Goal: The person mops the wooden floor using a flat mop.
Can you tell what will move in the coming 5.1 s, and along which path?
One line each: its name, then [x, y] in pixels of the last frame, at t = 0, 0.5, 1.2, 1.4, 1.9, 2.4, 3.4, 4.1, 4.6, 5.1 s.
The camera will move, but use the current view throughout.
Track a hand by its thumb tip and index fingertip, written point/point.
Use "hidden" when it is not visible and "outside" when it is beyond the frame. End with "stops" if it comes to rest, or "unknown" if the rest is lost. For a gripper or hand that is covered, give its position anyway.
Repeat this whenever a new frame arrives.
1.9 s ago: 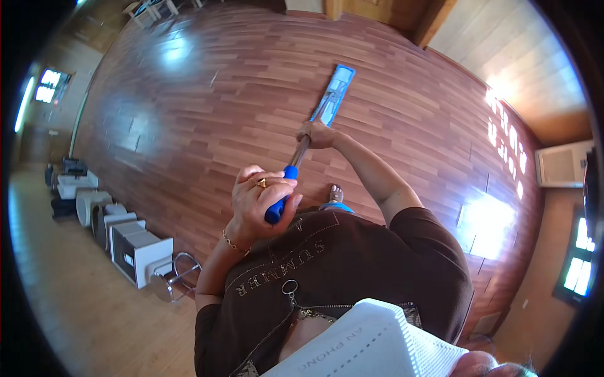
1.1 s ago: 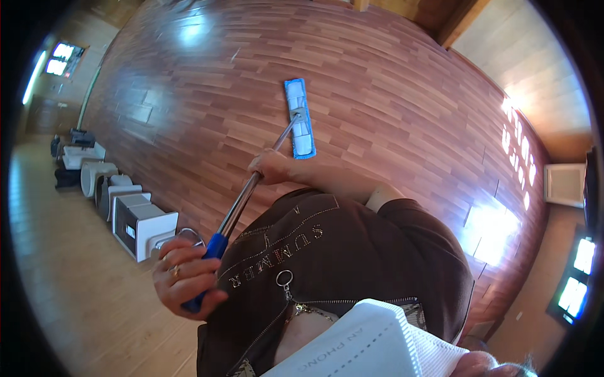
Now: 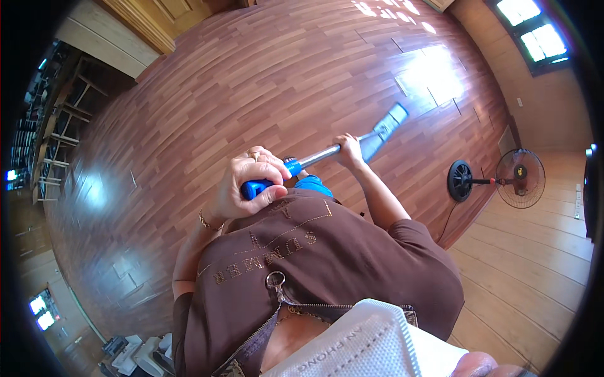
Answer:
flat mop with blue head and metal pole: [332, 150] [327, 175] [250, 128] [225, 140] [199, 232] [225, 313] [214, 147] [153, 152] [144, 241] [170, 298]
left hand: [285, 193]/[279, 186] [274, 209]/[265, 204] [251, 188]/[239, 187] [244, 189]/[234, 190] [233, 272]/[222, 284] [280, 368]/outside [183, 212]/[182, 202] [142, 194]/[137, 193] [138, 251]/[136, 256] [155, 308]/[153, 315]
right hand: [333, 150]/[335, 149] [327, 167]/[334, 170] [258, 125]/[258, 119] [234, 130]/[232, 129] [213, 220]/[208, 219] [235, 287]/[233, 286] [239, 130]/[236, 128] [172, 142]/[170, 139] [164, 237]/[160, 234] [198, 289]/[195, 289]

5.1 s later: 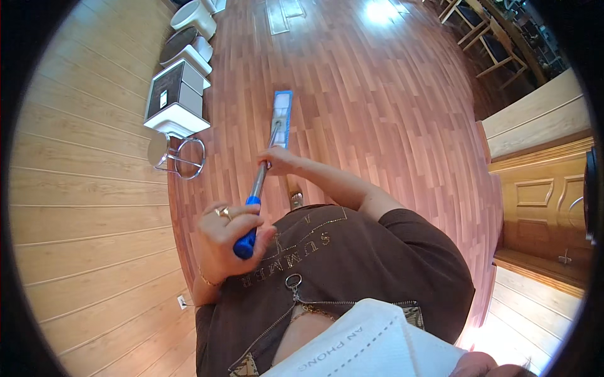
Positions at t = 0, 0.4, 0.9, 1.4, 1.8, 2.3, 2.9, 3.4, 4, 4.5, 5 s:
flat mop with blue head and metal pole: [263, 167] [245, 192] [350, 152] [437, 185] [444, 244] [409, 271] [411, 216] [390, 160] [390, 237] [418, 206] [391, 99]
left hand: [267, 227]/[258, 223] [189, 275]/[182, 257] [315, 198]/[314, 185] [414, 205]/[422, 200] [426, 236]/[434, 233] [411, 244]/[419, 244] [398, 208]/[405, 195] [324, 234]/[338, 208] [383, 240]/[384, 233] [409, 208]/[409, 204] [388, 108]/[390, 106]
right hand: [262, 173]/[263, 167] [246, 196]/[250, 193] [339, 153]/[342, 152] [426, 184]/[429, 183] [432, 242]/[435, 242] [397, 266]/[397, 270] [396, 207]/[398, 212] [362, 195]/[393, 166] [354, 345]/[377, 325] [429, 274]/[421, 273] [386, 121]/[392, 114]

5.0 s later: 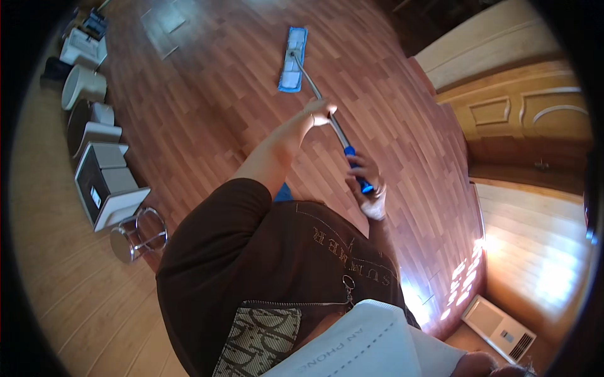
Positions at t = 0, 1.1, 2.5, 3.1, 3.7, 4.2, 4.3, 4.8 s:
flat mop with blue head and metal pole: [333, 121] [188, 142] [307, 283] [274, 349] [194, 256] [141, 199] [135, 204] [139, 256]
left hand: [327, 117]/[328, 114] [196, 144]/[196, 140] [312, 261]/[313, 257] [276, 331]/[280, 326] [226, 232]/[225, 228] [171, 178]/[163, 176] [159, 183]/[158, 184] [164, 235]/[158, 235]
right hand: [347, 179]/[352, 172] [221, 167]/[223, 163] [273, 374]/[281, 374] outside [164, 344]/[165, 343] [133, 272]/[135, 273] [130, 274]/[132, 274] [149, 326]/[152, 326]

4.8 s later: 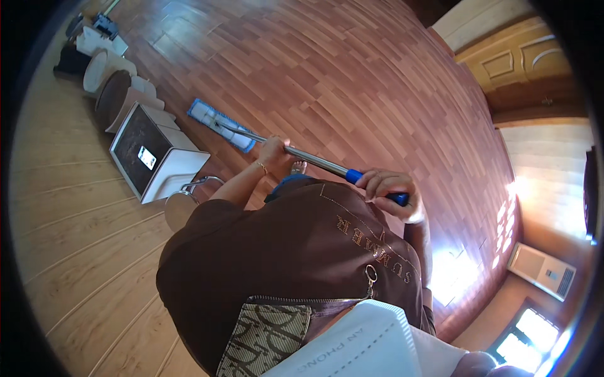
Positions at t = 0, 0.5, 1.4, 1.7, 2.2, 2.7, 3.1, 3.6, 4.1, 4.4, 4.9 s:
flat mop with blue head and metal pole: [292, 151] [366, 189] [429, 199] [420, 194] [425, 226] [408, 289] [382, 297] [392, 310] [411, 300] [421, 284] [392, 251]
left hand: [293, 149]/[284, 151] [355, 177]/[347, 175] [379, 165]/[386, 157] [446, 223]/[456, 184] [467, 243]/[470, 230] [469, 294]/[465, 289] [459, 312]/[452, 305] [445, 326]/[442, 323] [409, 312]/[414, 314] [416, 300]/[421, 301] [381, 346]/[393, 325]
right hand: [376, 202]/[377, 203] [426, 289]/[428, 285] [431, 234]/[440, 222] [379, 172]/[383, 169] [392, 199]/[393, 197] [388, 259]/[388, 260] [360, 263]/[358, 268] [375, 280]/[368, 283] [401, 284]/[404, 288] [409, 264]/[413, 266] [366, 219]/[369, 218]

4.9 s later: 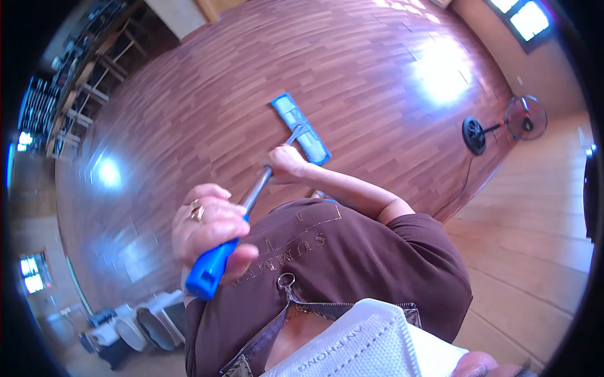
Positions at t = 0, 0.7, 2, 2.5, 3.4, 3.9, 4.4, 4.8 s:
flat mop with blue head and metal pole: [266, 172] [233, 296] [430, 165] [427, 140] [399, 55] [358, 52] [328, 119] [324, 139]
left hand: [261, 257]/[247, 228] outside [425, 175]/[421, 166] [423, 113]/[423, 104] [397, 39]/[393, 35] [378, 42]/[371, 35] [456, 115]/[429, 75] [433, 119]/[413, 96]
right hand: [272, 176]/[273, 172] [244, 283]/[240, 277] [416, 167]/[418, 167] [410, 151]/[413, 154] [393, 72]/[392, 70] [348, 79]/[343, 77] [319, 163]/[312, 164] [313, 169]/[308, 177]

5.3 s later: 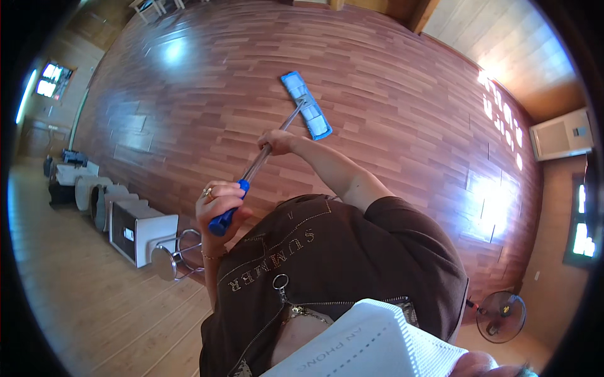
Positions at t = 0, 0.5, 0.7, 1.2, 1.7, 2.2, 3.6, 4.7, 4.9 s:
flat mop with blue head and metal pole: [265, 151] [383, 138] [411, 152] [403, 191] [373, 168] [288, 179] [245, 208] [262, 200] [280, 190]
left hand: [257, 212]/[242, 202] [356, 171]/[358, 158] [382, 168]/[386, 158] [378, 174]/[380, 163] [335, 193]/[328, 173] [289, 291]/[248, 258] [265, 192]/[262, 196] [292, 188]/[288, 188] [310, 187]/[306, 184]
right hand: [267, 153]/[263, 151] [374, 139]/[373, 137] [400, 154]/[400, 151] [393, 191]/[392, 189] [356, 173]/[353, 165] [282, 182]/[273, 173] [314, 257]/[310, 238] [311, 307]/[328, 282] [322, 316]/[334, 302]

